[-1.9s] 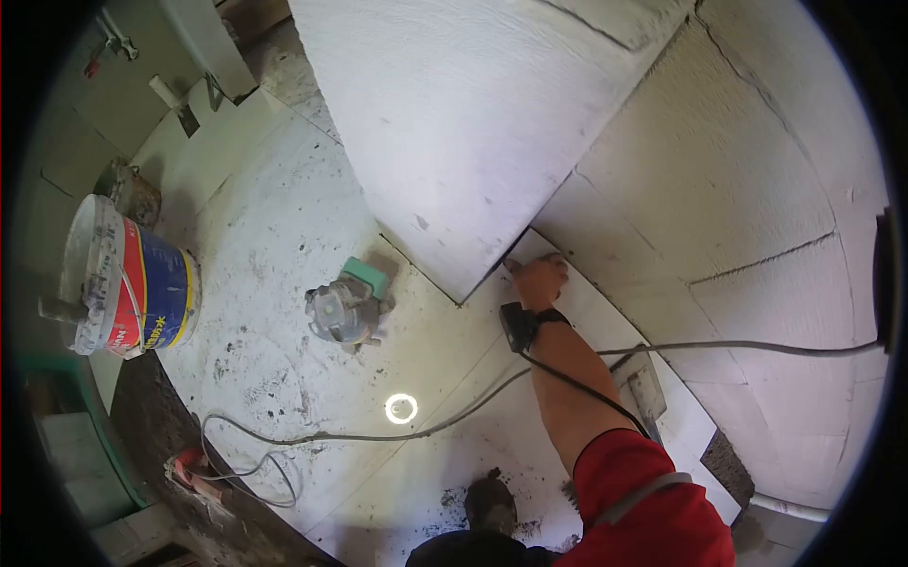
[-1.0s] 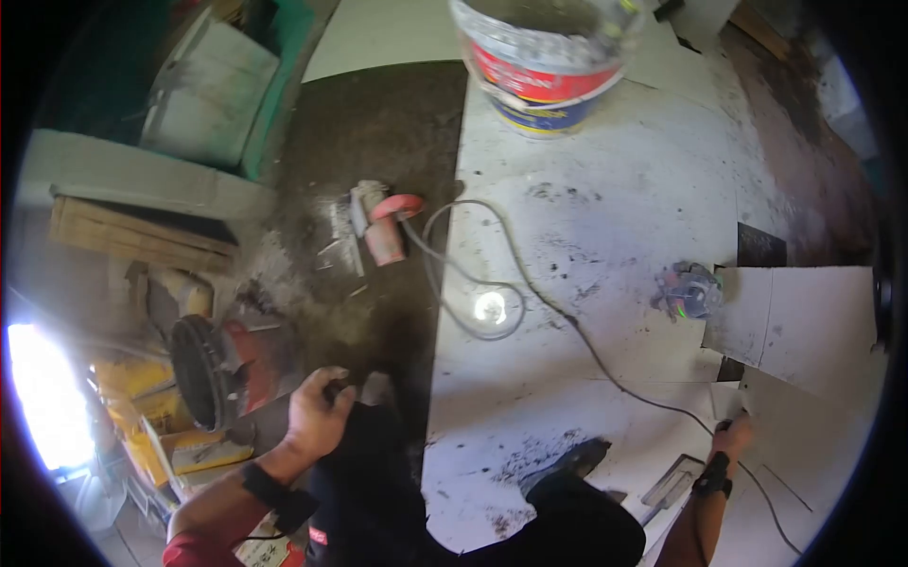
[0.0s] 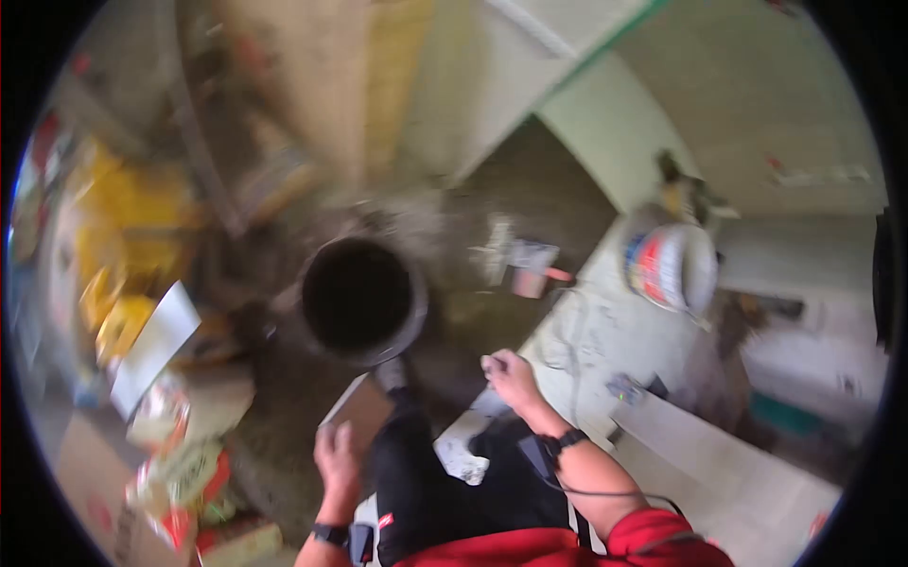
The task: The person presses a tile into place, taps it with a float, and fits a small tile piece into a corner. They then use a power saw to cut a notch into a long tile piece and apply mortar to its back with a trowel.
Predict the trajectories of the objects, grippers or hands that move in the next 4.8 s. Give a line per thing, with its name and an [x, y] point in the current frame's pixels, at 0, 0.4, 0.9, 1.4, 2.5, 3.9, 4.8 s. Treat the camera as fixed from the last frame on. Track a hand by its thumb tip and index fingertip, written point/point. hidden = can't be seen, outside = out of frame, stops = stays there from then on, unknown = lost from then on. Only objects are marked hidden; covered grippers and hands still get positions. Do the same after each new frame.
small white tile piece: [357, 411] [428, 392] [508, 338] [414, 346] [334, 369] [273, 421] [293, 469]
mortar trowel: [699, 320] [699, 320] [689, 310] [534, 277] [353, 292] [413, 395] [371, 354]
left hand: [348, 427]/[348, 434] [409, 400]/[409, 403] [502, 338]/[495, 335] [402, 356]/[400, 349] [323, 382]/[325, 377] [221, 431]/[219, 385] [265, 489]/[270, 452]
right hand: [487, 361]/[490, 368] [669, 336]/[675, 338] [688, 325]/[686, 328] [570, 316]/[567, 315] [367, 310]/[376, 302] [520, 453]/[519, 423] [462, 415]/[475, 374]

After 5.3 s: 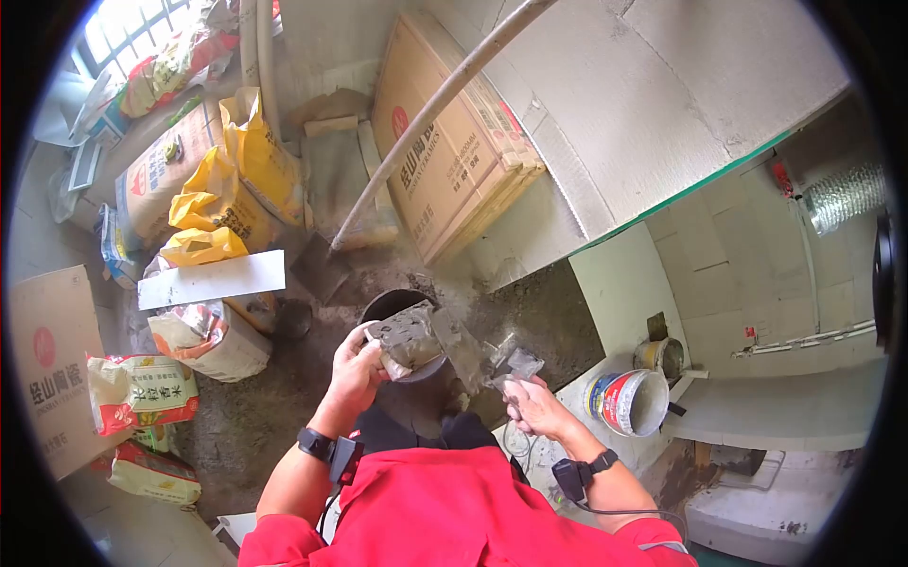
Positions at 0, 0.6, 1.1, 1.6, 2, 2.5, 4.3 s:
small white tile piece: [407, 339] [403, 327] [395, 320] [449, 360] [545, 381] [582, 520] hidden
mortar trowel: [470, 360] [436, 373] [452, 356] [438, 369] hidden hidden hidden
left hand: [379, 342]/[385, 324] [382, 332]/[388, 318] [363, 333]/[365, 315] [421, 368]/[429, 360] [522, 386]/[533, 382] [565, 500]/[569, 506] unknown
right hand: [509, 382]/[505, 402] [473, 411]/[477, 414] [474, 396]/[471, 405] [446, 389]/[445, 389] [539, 404]/[532, 385] [572, 524]/[581, 513] unknown

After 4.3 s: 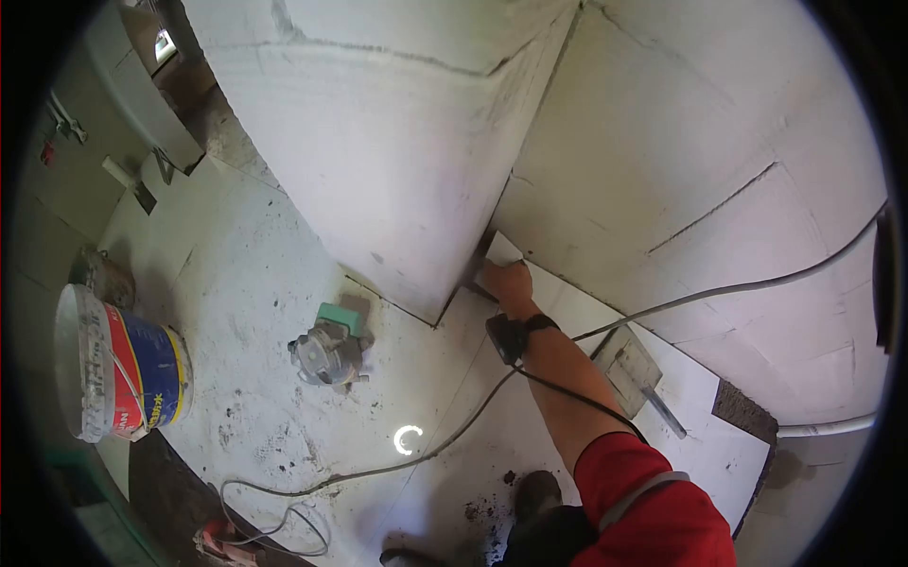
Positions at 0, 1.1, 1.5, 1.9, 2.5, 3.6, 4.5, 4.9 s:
rectangular rubber float with handle: [629, 371] [629, 371] [629, 371] [629, 371] [623, 369] [511, 261] [510, 276] [502, 279]

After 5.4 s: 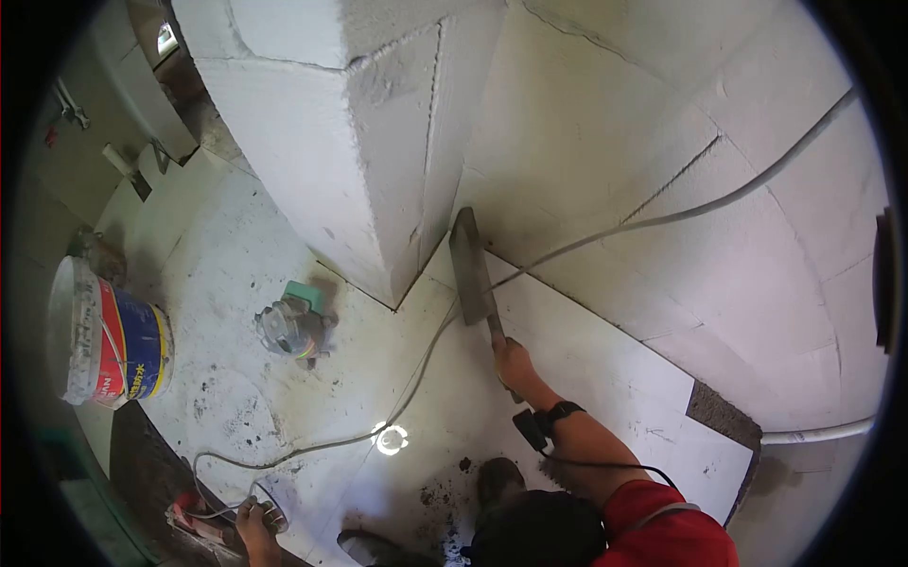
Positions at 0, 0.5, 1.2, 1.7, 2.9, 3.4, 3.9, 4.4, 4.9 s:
rectangular rubber float with handle: [471, 269] [472, 261] [459, 274] [461, 265] [477, 281] [465, 280] [464, 281] [475, 276] [489, 273]
left hand: [257, 508]/[255, 498] [263, 505]/[259, 496] [267, 508]/[265, 501] [265, 499]/[264, 490] [272, 513]/[267, 506] [274, 513]/[270, 504] stops
right hand: [495, 342]/[494, 348] [502, 331]/[502, 345] [486, 349]/[489, 350] [481, 339]/[482, 351] [510, 343]/[510, 360] [499, 344]/[499, 365] [496, 350]/[498, 363] [502, 346]/[503, 363] [514, 344]/[515, 359]

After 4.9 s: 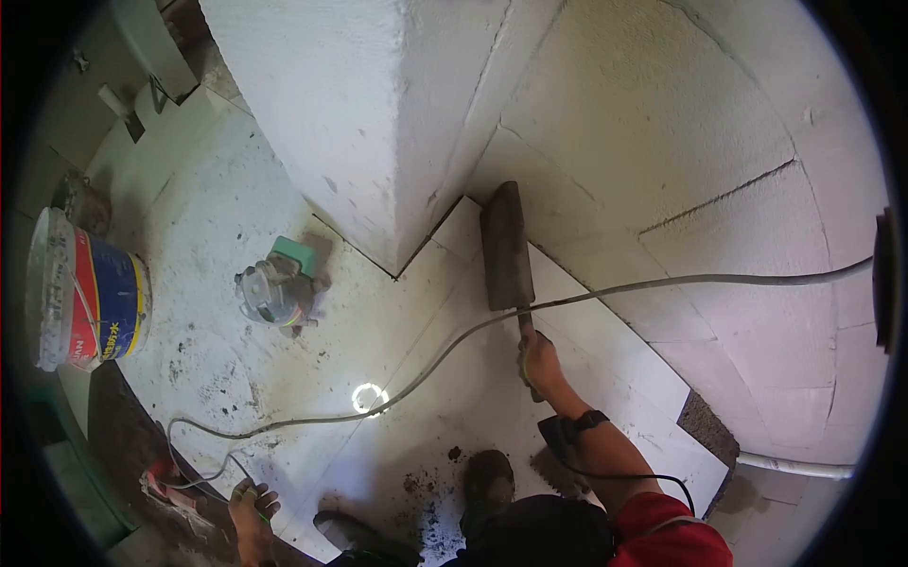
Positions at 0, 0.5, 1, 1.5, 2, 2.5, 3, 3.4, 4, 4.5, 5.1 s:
rectangular rubber float with handle: [506, 249] [528, 261] [515, 273] [502, 282] [492, 282] [477, 379] [463, 356] stops
left hand: [251, 490]/[249, 480] [250, 490]/[249, 481] [253, 486]/[251, 477] [250, 484]/[249, 476] [254, 489]/[252, 480] [256, 482]/[254, 473] [251, 504]/[246, 494] [251, 511]/[246, 501] [253, 527]/[248, 518] [250, 528]/[246, 519] [234, 403]/[235, 384]
right hand: [525, 331]/[522, 347] [541, 341]/[530, 361] [535, 349]/[525, 370] [529, 357]/[522, 377] [525, 357]/[520, 376] [555, 393]/[564, 383] [484, 261]/[495, 233] [467, 303]/[463, 289] [469, 257]/[452, 237] [477, 249]/[453, 231] [510, 289]/[495, 275]

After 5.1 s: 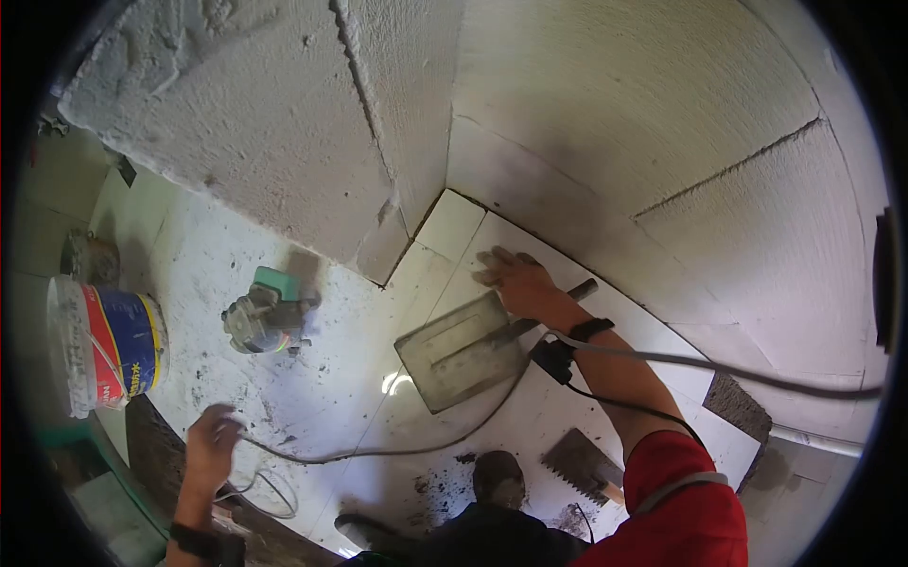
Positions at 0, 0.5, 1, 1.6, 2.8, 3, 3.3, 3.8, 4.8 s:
rectangular rubber float with handle: [463, 352] [504, 375] [553, 299] [541, 301] [557, 313] [535, 276] [508, 249] [511, 308] [482, 339]
left hand: [236, 431]/[236, 414] [462, 317]/[464, 288] [466, 261]/[452, 225] [466, 252]/[463, 222] [476, 297]/[465, 260] [461, 287]/[447, 250] [458, 290]/[447, 253] [421, 346]/[423, 323] [262, 503]/[262, 494]
right hand: [502, 286]/[485, 272] [573, 414]/[588, 405] [571, 366]/[560, 387] [569, 364]/[560, 383] [579, 375]/[566, 397] [573, 342]/[568, 365] [548, 319]/[546, 339] [565, 371]/[573, 374] [574, 389]/[572, 395]

